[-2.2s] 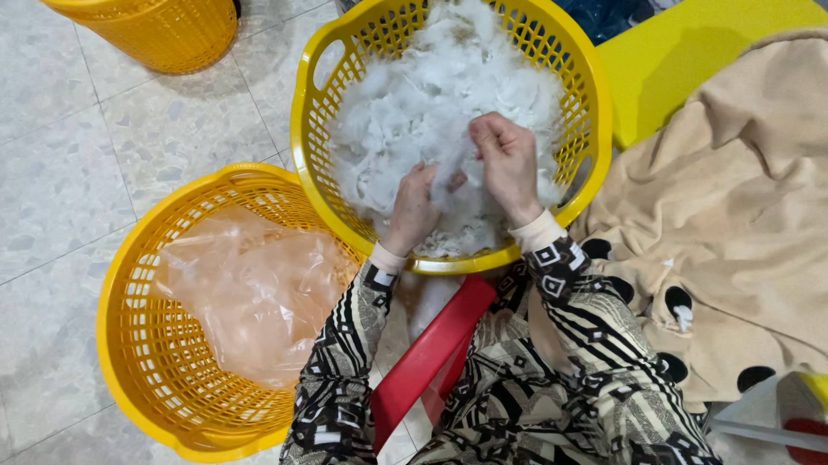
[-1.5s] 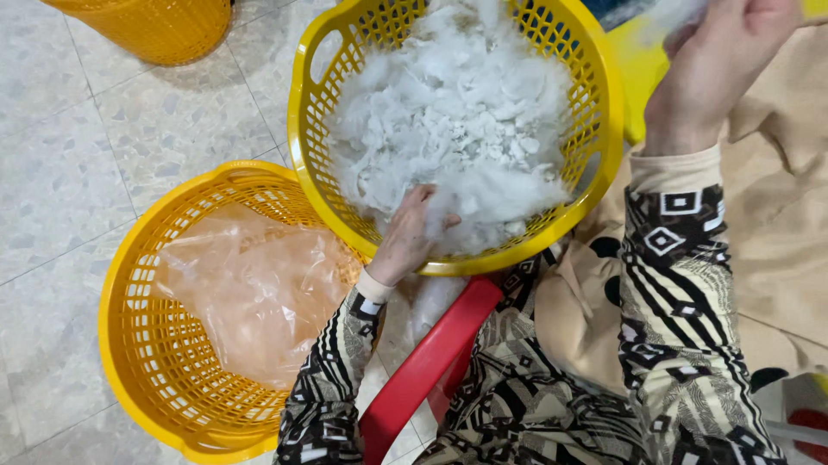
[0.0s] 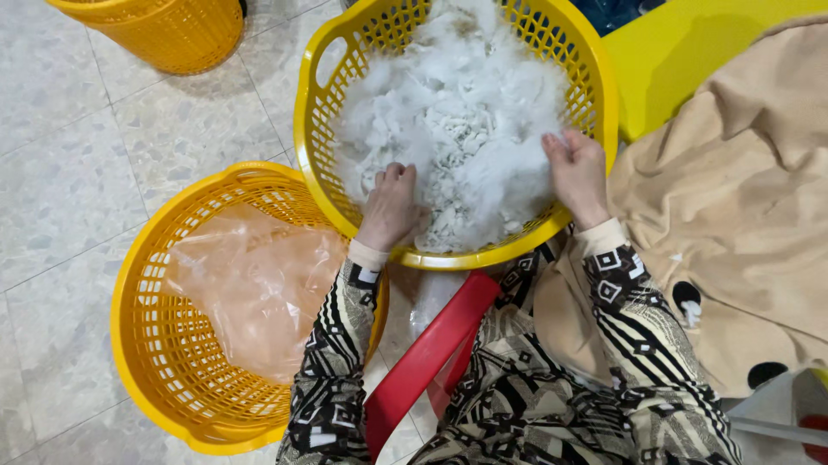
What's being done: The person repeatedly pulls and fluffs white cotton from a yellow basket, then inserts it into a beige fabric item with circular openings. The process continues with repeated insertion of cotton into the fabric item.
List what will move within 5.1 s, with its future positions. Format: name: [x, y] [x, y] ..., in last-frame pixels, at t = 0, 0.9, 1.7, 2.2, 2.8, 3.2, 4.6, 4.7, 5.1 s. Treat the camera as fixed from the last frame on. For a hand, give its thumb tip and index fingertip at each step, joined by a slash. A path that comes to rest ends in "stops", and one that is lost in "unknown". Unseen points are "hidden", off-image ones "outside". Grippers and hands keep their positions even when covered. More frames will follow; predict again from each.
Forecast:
white cotton stuffing: [466, 161] [458, 169] [466, 156] [454, 157] [434, 136] [452, 145] [459, 162] [460, 162] [462, 173]
left hand: [423, 194]/[413, 158] [433, 215]/[438, 203] [448, 177]/[430, 141] [360, 156]/[369, 161] [374, 154]/[339, 123] [469, 197]/[479, 183] [414, 172]/[417, 158] stops
right hand: [549, 136]/[557, 150] [498, 173]/[484, 168] [475, 189]/[503, 136] [571, 138]/[568, 134] [576, 144]/[575, 134] [596, 148]/[587, 152] [486, 178]/[480, 185] [496, 181]/[488, 191] [513, 194]/[502, 204]

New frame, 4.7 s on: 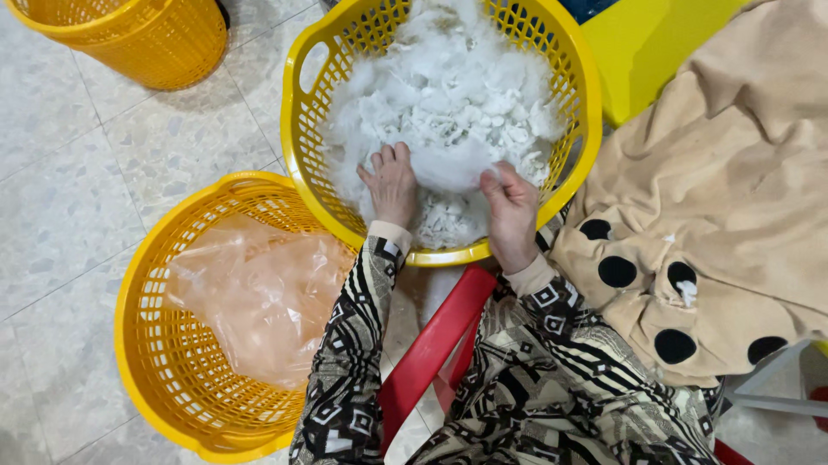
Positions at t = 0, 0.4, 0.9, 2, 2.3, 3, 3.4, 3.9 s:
white cotton stuffing: [448, 158] [451, 168] [458, 153] [406, 147] [397, 149] [464, 133] [463, 162] [446, 153]
left hand: [402, 172]/[403, 157] [406, 174]/[406, 158] [430, 186]/[419, 143] [308, 47]/[313, 66] [281, 16]/[301, 45] [457, 145]/[458, 137] [469, 237]/[465, 231] [446, 183]/[445, 181]
right hand: [483, 175]/[477, 185] [500, 187]/[490, 197] [525, 141]/[512, 159] [444, 199]/[438, 196] [445, 204]/[439, 201] [486, 154]/[479, 140] [582, 79]/[582, 90] [496, 169]/[495, 149]

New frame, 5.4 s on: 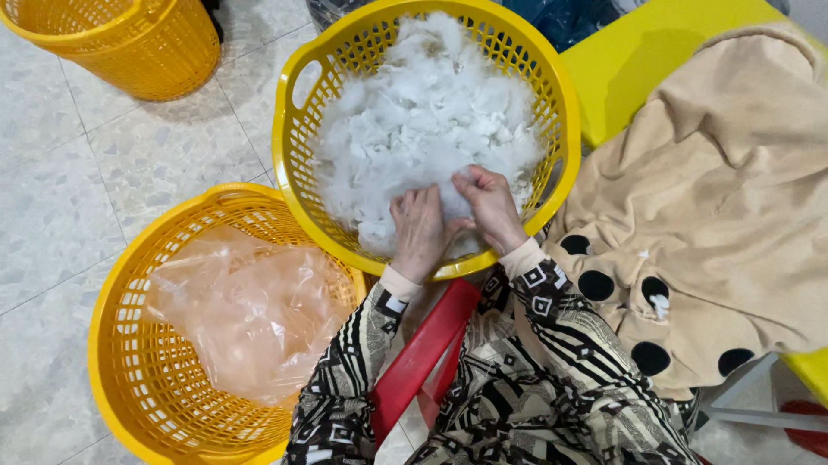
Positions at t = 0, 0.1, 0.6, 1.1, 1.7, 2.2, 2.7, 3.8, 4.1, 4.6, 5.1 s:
white cotton stuffing: [431, 161] [440, 161] [451, 165] [434, 167] [427, 163] [448, 155] [453, 161] [430, 178] [440, 162] [444, 176] [455, 177]
left hand: [468, 219]/[441, 192] [458, 208]/[446, 206] [450, 227]/[443, 229] [410, 209]/[395, 212] [468, 199]/[468, 203] [453, 210]/[443, 173] [447, 196]/[434, 185] [383, 138]/[360, 135] [440, 198]/[421, 191] [416, 152]/[409, 169] [406, 164]/[389, 165]
right hand: [460, 179]/[454, 183] [474, 160]/[466, 167] [551, 107]/[541, 103] [656, 68]/[644, 67] [630, 172]/[620, 177] [530, 196]/[533, 169] [467, 183]/[462, 179] [499, 204]/[485, 217] [498, 193]/[483, 203] [508, 244]/[494, 253] [562, 200]/[547, 217]

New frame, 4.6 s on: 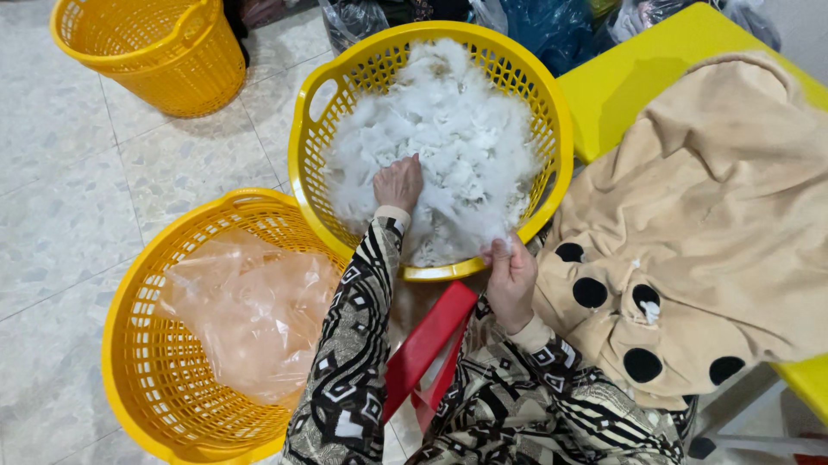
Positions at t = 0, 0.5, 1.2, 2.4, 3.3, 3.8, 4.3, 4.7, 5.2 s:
white cotton stuffing: [442, 178] [453, 179] [450, 174] [441, 162] [426, 173] [422, 166] [417, 187] [417, 169] [432, 175]
left hand: [417, 157]/[410, 174] [407, 168]/[391, 168] [439, 144]/[436, 146] [451, 183]/[448, 185] [493, 232]/[484, 235] [449, 226]/[449, 191] [387, 205]/[380, 204] [385, 199]/[387, 186] [439, 216]/[406, 175]
right hand: [500, 239]/[488, 249] [551, 198]/[537, 214] [488, 237]/[486, 250] [496, 232]/[496, 234] [644, 120]/[647, 128] [520, 187]/[506, 164] [442, 230]/[439, 218] [441, 205]/[460, 161] [443, 184]/[440, 178]

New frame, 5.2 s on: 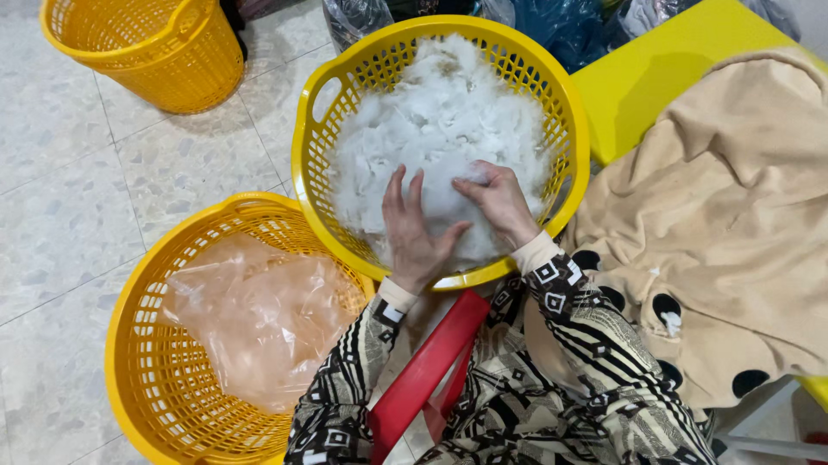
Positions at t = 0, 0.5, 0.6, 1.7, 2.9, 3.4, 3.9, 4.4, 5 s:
white cotton stuffing: [444, 174] [448, 158] [449, 159] [449, 158] [442, 177] [442, 175] [437, 171] [436, 174] [428, 195]
left hand: [452, 217]/[418, 176] [407, 220]/[406, 202] [409, 226]/[400, 200] [398, 171]/[393, 140] [412, 202]/[399, 165] [434, 210]/[401, 147] [407, 166]/[412, 166] [398, 144]/[398, 154] [313, 155]/[314, 154]
right hand: [454, 183]/[451, 176] [549, 128]/[546, 123] [587, 122]/[584, 114] [662, 150]/[667, 155] [468, 211]/[470, 200] [467, 210]/[464, 199] [442, 210]/[439, 208] [450, 229]/[453, 226] [501, 237]/[499, 222]

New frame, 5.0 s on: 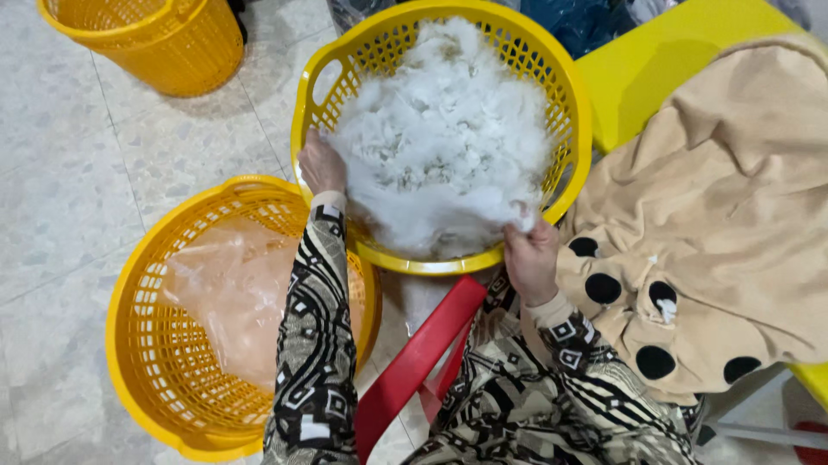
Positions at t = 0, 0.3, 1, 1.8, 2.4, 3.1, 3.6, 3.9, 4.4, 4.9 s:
white cotton stuffing: [433, 181] [448, 175] [457, 155] [474, 158] [464, 147] [462, 152] [438, 139] [450, 137] [462, 148] [452, 134]
left hand: [318, 137]/[319, 136] [342, 136]/[343, 136] [349, 145]/[340, 133] [467, 118]/[468, 121] [425, 141]/[424, 138] [437, 163]/[436, 157] [344, 147]/[341, 147] [444, 154]/[437, 153] [477, 177]/[467, 185] [458, 179]/[460, 128]
right hand: [506, 225]/[504, 209] [601, 193]/[600, 181] [621, 158]/[612, 149] [506, 210]/[509, 224] [542, 175]/[553, 148] [498, 188]/[501, 177] [499, 182]/[538, 135] [508, 164]/[520, 126] [495, 165]/[498, 159] [519, 165]/[529, 161]

